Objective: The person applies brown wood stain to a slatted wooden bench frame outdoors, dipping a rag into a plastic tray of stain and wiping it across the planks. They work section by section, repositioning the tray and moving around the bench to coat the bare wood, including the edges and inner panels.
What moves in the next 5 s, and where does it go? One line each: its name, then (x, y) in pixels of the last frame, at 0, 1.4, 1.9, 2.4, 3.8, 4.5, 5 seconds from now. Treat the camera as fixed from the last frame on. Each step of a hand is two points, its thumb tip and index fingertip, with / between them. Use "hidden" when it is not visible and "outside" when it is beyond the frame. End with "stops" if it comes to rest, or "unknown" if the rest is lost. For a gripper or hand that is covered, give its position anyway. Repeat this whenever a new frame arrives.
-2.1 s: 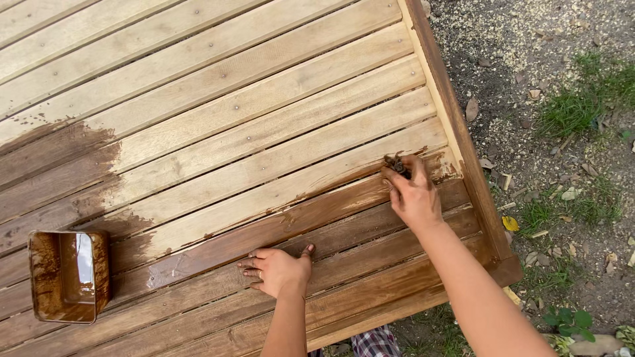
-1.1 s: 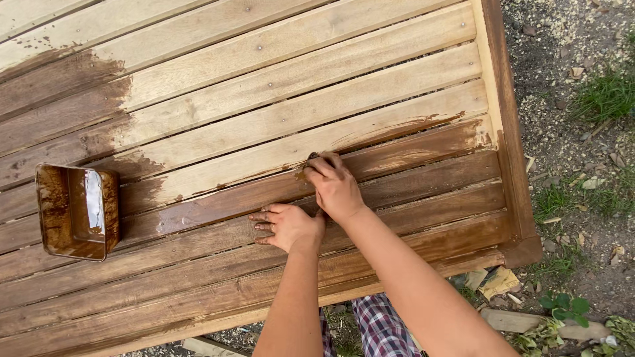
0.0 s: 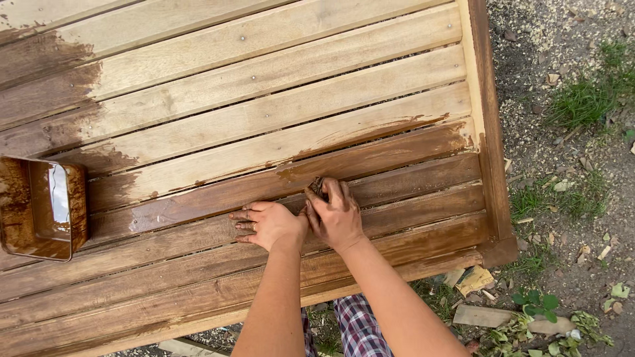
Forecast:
stain-soaked rag: (317, 187) (465, 115) (473, 62) (470, 153) (453, 96) (443, 52) (447, 52)
left hand: (309, 209)/(240, 205) (312, 206)/(241, 204) (308, 202)/(239, 201) (307, 200)/(237, 199) (305, 95)/(272, 35) (299, 90)/(266, 32) (297, 95)/(267, 36)
right hand: (315, 196)/(314, 183) (462, 138)/(466, 113) (486, 84)/(477, 64) (493, 170)/(479, 163) (471, 109)/(461, 95) (453, 61)/(449, 54) (460, 78)/(455, 68)

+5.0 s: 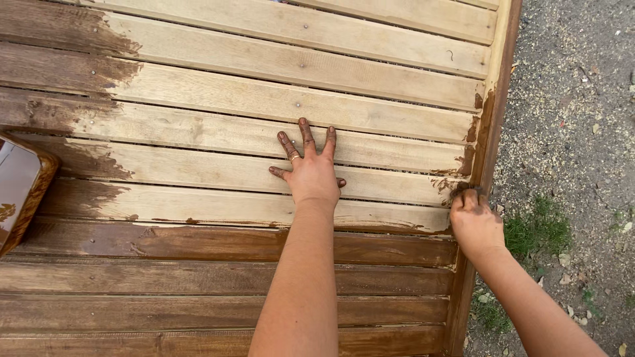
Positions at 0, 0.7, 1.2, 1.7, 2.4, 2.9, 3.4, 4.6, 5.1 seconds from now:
stain-soaked rag: (464, 191) (456, 218) (419, 220) (446, 218) (435, 234) (422, 229) (409, 237) (169, 195) (237, 229)
left hand: (342, 186)/(334, 128) (338, 187)/(331, 129) (338, 189)/(329, 131) (337, 194)/(327, 137) (337, 197)/(328, 139) (337, 197)/(328, 138) (240, 219)/(236, 173) (85, 238)/outside (91, 274)/(69, 226)
right hand: (469, 216)/(467, 206) (457, 238)/(462, 215) (420, 233)/(422, 222) (426, 222)/(433, 213) (420, 239)/(425, 231) (407, 243)/(422, 231) (395, 243)/(402, 240) (166, 231)/(153, 199) (219, 238)/(242, 216)

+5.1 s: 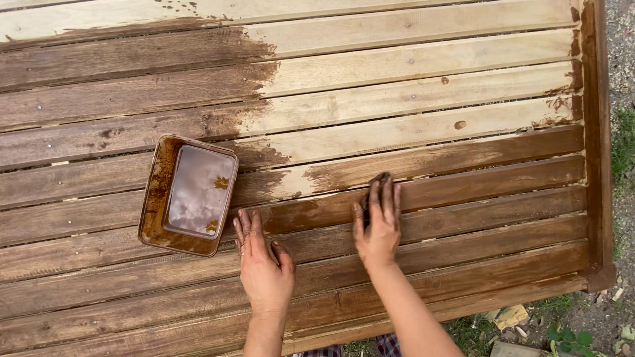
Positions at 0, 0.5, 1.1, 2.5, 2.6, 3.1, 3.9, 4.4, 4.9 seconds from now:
stain-soaked rag: (375, 191) (325, 205) (415, 158) (300, 183) (279, 180) (200, 169) (376, 154) (339, 151) (264, 170)
left hand: (277, 248)/(253, 211) (253, 269)/(238, 225) (270, 259)/(248, 222) (274, 241)/(246, 206) (279, 238)/(251, 204) (290, 219)/(271, 209) (287, 220)/(249, 191) (285, 223)/(251, 193) (286, 226)/(251, 198)
right hand: (359, 204)/(377, 178) (331, 218)/(325, 198) (400, 152)/(430, 134) (318, 198)/(290, 194) (304, 200)/(279, 196) (211, 184)/(195, 181) (374, 176)/(362, 149) (353, 162)/(334, 154) (271, 186)/(255, 173)

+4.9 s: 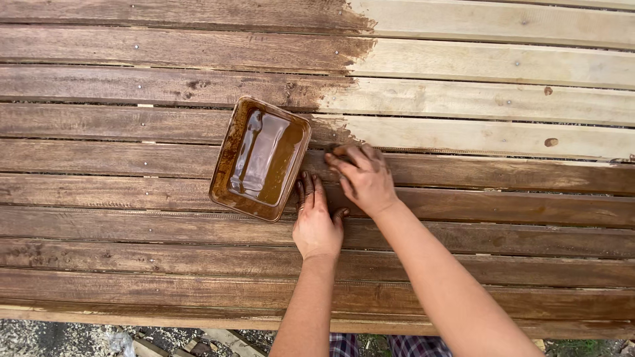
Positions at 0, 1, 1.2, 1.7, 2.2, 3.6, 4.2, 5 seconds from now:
stain-soaked rag: (335, 155) (570, 196) (463, 167) (549, 161) (576, 186) (418, 158) (528, 160) (541, 143)
plastic tray of stain: (260, 159) (260, 159) (262, 168) (291, 169) (413, 202) (470, 233) stops
left hand: (342, 215)/(313, 179) (314, 198)/(298, 175) (302, 194)/(281, 173) (311, 203)/(300, 185) (416, 245)/(421, 223) (408, 214)/(403, 205) (412, 218)/(407, 210) (358, 164)/(337, 143)
right hand: (338, 173)/(327, 156) (559, 180)/(576, 166) (446, 177)/(457, 161) (549, 186)/(541, 166) (563, 200)/(573, 172) (431, 168)/(420, 158) (534, 169)/(532, 159) (535, 151)/(542, 135)

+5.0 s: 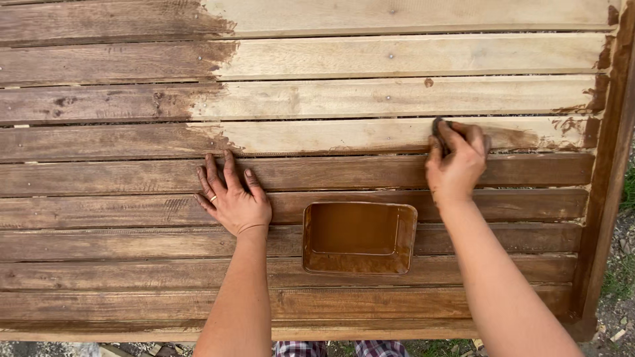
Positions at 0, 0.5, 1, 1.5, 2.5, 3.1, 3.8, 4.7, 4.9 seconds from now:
stain-soaked rag: (442, 132) (349, 231) (270, 142) (464, 123) (166, 115) (185, 102) (204, 107) (391, 134) (299, 143)
left hand: (248, 166)/(227, 144) (252, 168)/(232, 147) (214, 164)/(185, 148) (224, 171)/(191, 150) (225, 165)/(192, 145) (219, 162)/(185, 151) (222, 161)/(185, 147) (221, 164)/(181, 153) (225, 167)/(183, 152)
right hand: (438, 141)/(441, 123) (355, 248)/(347, 232) (285, 150)/(262, 144) (457, 142)/(447, 117) (178, 126)/(144, 111) (173, 107)/(182, 102) (217, 122)/(191, 107) (404, 147)/(372, 138) (314, 156)/(288, 148)

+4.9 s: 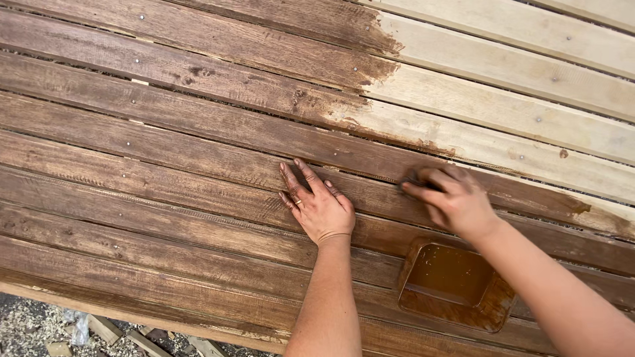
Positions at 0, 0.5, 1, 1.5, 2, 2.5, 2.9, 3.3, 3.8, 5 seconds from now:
stain-soaked rag: (415, 182) (453, 165) (449, 181) (627, 244) (623, 226) (502, 333) (583, 327) (551, 238) (623, 242) (599, 241)
left hand: (327, 183)/(293, 159) (319, 185)/(291, 157) (316, 187)/(299, 157) (386, 188)/(368, 159) (462, 227)/(452, 195) (480, 233)/(484, 201) (476, 234)/(482, 203) (472, 235)/(479, 205) stops
right hand: (424, 199)/(405, 185) (466, 183)/(453, 165) (444, 194)/(448, 176) (615, 249)/(624, 238) (618, 238)/(629, 219) (502, 349)/(509, 328) (578, 334)/(587, 320) (558, 252)/(563, 239) (608, 248)/(617, 242) (591, 243)/(606, 235)

